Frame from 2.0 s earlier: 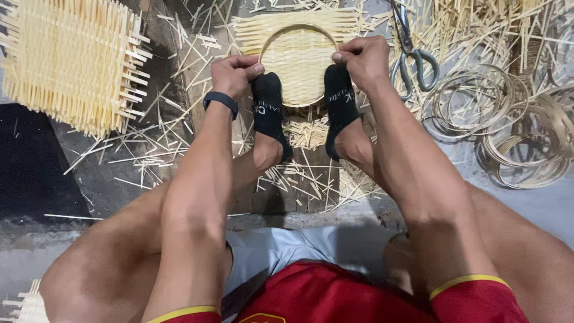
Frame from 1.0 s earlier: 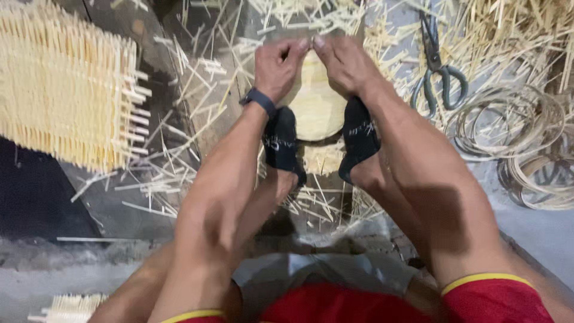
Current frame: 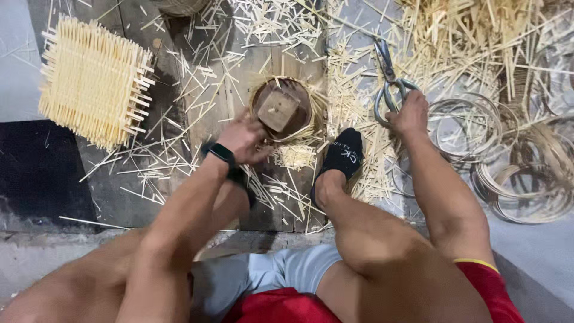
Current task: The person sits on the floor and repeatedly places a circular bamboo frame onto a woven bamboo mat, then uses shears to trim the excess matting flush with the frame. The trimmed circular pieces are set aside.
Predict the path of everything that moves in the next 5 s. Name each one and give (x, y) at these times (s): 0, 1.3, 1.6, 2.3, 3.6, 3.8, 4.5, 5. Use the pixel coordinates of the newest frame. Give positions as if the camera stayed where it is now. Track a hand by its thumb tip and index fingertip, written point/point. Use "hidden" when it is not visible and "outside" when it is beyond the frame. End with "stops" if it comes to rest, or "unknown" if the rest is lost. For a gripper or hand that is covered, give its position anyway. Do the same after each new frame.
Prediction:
large metal shears: (391, 83) (361, 117) (357, 109) (361, 106) (358, 96) (344, 93) (361, 97) (361, 94)
round wooden mold with block handle: (281, 108) (293, 95) (303, 97) (296, 99) (301, 102) stops
woven bamboo mat: (285, 109) (292, 89) (301, 92) (294, 95) (299, 97) (300, 101) hidden hidden
circular bamboo frame: (282, 109) (293, 95) (302, 97) (296, 99) stops
left hand: (275, 149)/(268, 132) (315, 112)/(278, 80) (315, 121)/(300, 80) (313, 128)/(314, 88) (311, 129)/(314, 97) (307, 137)/(318, 105) (307, 118)/(293, 70) (304, 130)/(314, 86)
right hand: (386, 112)/(407, 93) (358, 129)/(379, 117) (363, 123)/(380, 121) (371, 115)/(385, 111) (365, 108)/(382, 103) (360, 109)/(375, 103) (364, 116)/(384, 111) (356, 108)/(383, 103)

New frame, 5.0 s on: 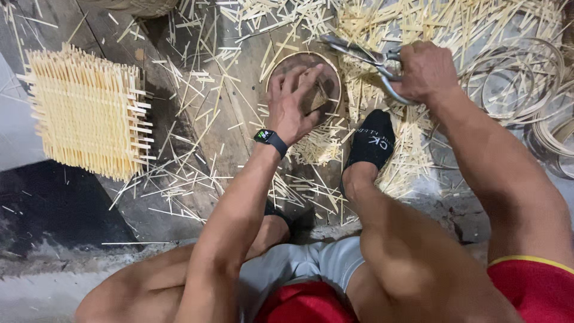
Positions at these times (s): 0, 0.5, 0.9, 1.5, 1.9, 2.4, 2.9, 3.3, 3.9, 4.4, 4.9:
large metal shears: (378, 63) (417, 42) (417, 35) stops
round wooden mold with block handle: (307, 88) (307, 94) (319, 97) (315, 95) (317, 88) (334, 93) (363, 109) (349, 120) (346, 113) (336, 107) (302, 71)
woven bamboo mat: hidden hidden hidden hidden hidden (327, 80) (275, 81) (262, 71) hidden hidden hidden
circular bamboo frame: (305, 88) (308, 93) (321, 94) (317, 96) (320, 89) (329, 83) (275, 81) (262, 71) hidden hidden hidden
left hand: (316, 117)/(321, 65) (282, 63)/(282, 77) (317, 55)/(309, 54) (285, 92)/(279, 88) (296, 109)/(298, 108) (311, 105)/(305, 90) (234, 55)/(243, 81) (298, 98)/(298, 76) outside (166, 5)/outside (228, 72)/(211, 54)
right hand: (373, 77)/(404, 64) (404, 70)/(439, 46) (345, 80)/(350, 84) (348, 98)/(349, 99) (345, 108)/(344, 110) (353, 99)/(354, 85) (388, 116)/(360, 101) (369, 125)/(354, 104) (366, 118)/(348, 100) (359, 114)/(341, 90) (335, 73)/(334, 81)

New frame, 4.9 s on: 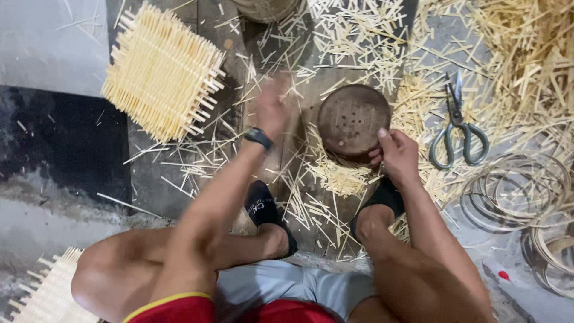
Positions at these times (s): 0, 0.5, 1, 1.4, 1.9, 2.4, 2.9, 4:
woven bamboo mat: (164, 72) (162, 67) (266, 65) (355, 118) (358, 125) (363, 130) stops
left hand: (293, 98)/(286, 78) (209, 97)/(188, 72) (250, 111)/(252, 105) (345, 165)/(341, 142) (311, 125)/(305, 114) (262, 110)/(245, 92) (356, 109)/(354, 92) (333, 106)/(335, 121)
right hand: (382, 133)/(377, 139) (388, 145)/(381, 149) (416, 136)/(397, 138) (384, 136)/(390, 129) (379, 147)/(385, 142) (522, 234)/(536, 238) (541, 206)/(543, 205) (489, 154)/(447, 161)

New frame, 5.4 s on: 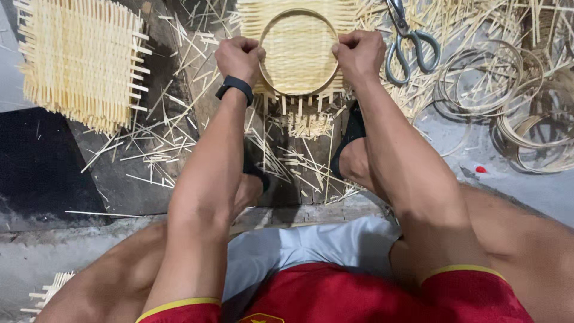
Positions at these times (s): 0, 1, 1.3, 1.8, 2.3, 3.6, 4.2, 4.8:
large metal shears: (405, 34) (405, 34) (405, 34) (405, 34) (405, 34) (340, 68) (361, 65) (362, 60)
woven bamboo mat: (298, 47) (298, 47) (314, 36) (300, 50) (303, 48) (297, 42) (309, 47) (309, 50)
circular bamboo frame: (299, 52) (303, 56) (307, 53) (303, 59) (301, 52) (300, 55) (310, 60) (308, 65)
left hand: (260, 50)/(254, 44) (270, 27)/(263, 20) (298, 16)/(299, 11) (299, 6)/(297, 17) (307, 27)/(299, 13) (316, 78)/(301, 29) (319, 93)/(307, 35) (320, 81)/(291, 34)
right hand: (337, 45)/(341, 40) (317, 65)/(332, 29) (287, 90)/(285, 46) (307, 4)/(313, 29) outside (336, 84)/(340, 92) (372, 82)/(389, 70) (370, 77)/(392, 64)

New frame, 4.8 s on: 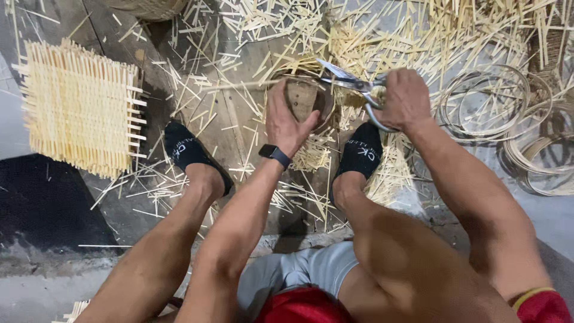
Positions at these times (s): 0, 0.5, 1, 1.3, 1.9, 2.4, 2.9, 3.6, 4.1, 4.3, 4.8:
large metal shears: (361, 87) (350, 84) (351, 85) (360, 86) (343, 83) (349, 83) (355, 82) (403, 61) stops
round wooden mold with block handle: (304, 101) (308, 102) (301, 105) (293, 99) (297, 100) (298, 101) (297, 102) (298, 110) (310, 117) (306, 117) (305, 107)
woven bamboo mat: (301, 94) (304, 100) (298, 98) (290, 94) (295, 98) hidden hidden hidden hidden hidden hidden
circular bamboo frame: (303, 101) (306, 102) (300, 105) (292, 99) (297, 100) (297, 101) (297, 102) (298, 109) (311, 114) (307, 115) (305, 109)
left hand: (317, 115)/(285, 73) (304, 123)/(310, 82) (299, 128)/(311, 86) (308, 119)/(280, 74) (309, 124)/(306, 80) (298, 129)/(295, 79) (306, 135)/(311, 93) (286, 75)/(280, 74) (298, 74)/(295, 72) (276, 98)/(271, 97) (275, 106)/(275, 106)
right hand: (369, 103)/(392, 88) (367, 99)/(386, 87) (367, 96)/(381, 87) (365, 100)/(390, 80) (359, 99)/(375, 83) (366, 95)/(379, 86) (363, 95)/(384, 83) (379, 87)/(398, 67) (332, 104)/(340, 103) (335, 118)/(337, 114) (335, 117)/(334, 116)

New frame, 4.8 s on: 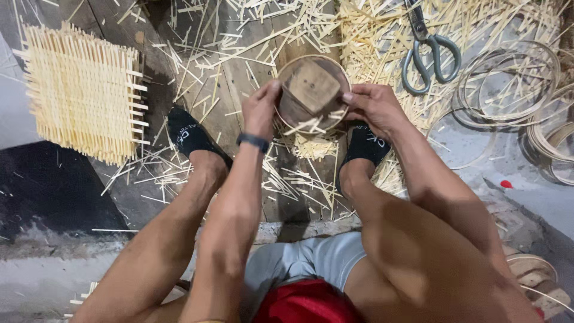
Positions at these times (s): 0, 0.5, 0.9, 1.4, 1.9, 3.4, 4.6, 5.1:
round wooden mold with block handle: (312, 90) (305, 85) (336, 92) (348, 118) (349, 110) (301, 67) hidden hidden
woven bamboo mat: hidden hidden (321, 68) (273, 79) outside hidden hidden hidden
circular bamboo frame: (312, 92) (305, 86) (321, 68) (273, 79) outside hidden hidden hidden
woven bamboo mat: (82, 92) (82, 92) (82, 92) (82, 92) (82, 92) (82, 92) (275, 77) (297, 72)
left hand: (280, 89)/(280, 89) (289, 106)/(288, 103) (304, 86)/(303, 73) (263, 66)/(249, 58) (188, 26)/(205, 3) (278, 69)/(273, 62) (309, 134)/(310, 124) (261, 86)/(254, 78)
right hand: (344, 100)/(343, 99) (338, 101)/(342, 100) (325, 105)/(342, 86) (364, 120)/(354, 106) (364, 109)/(356, 99) (334, 64)/(313, 56) (337, 74)/(341, 67) (345, 87)/(356, 82)

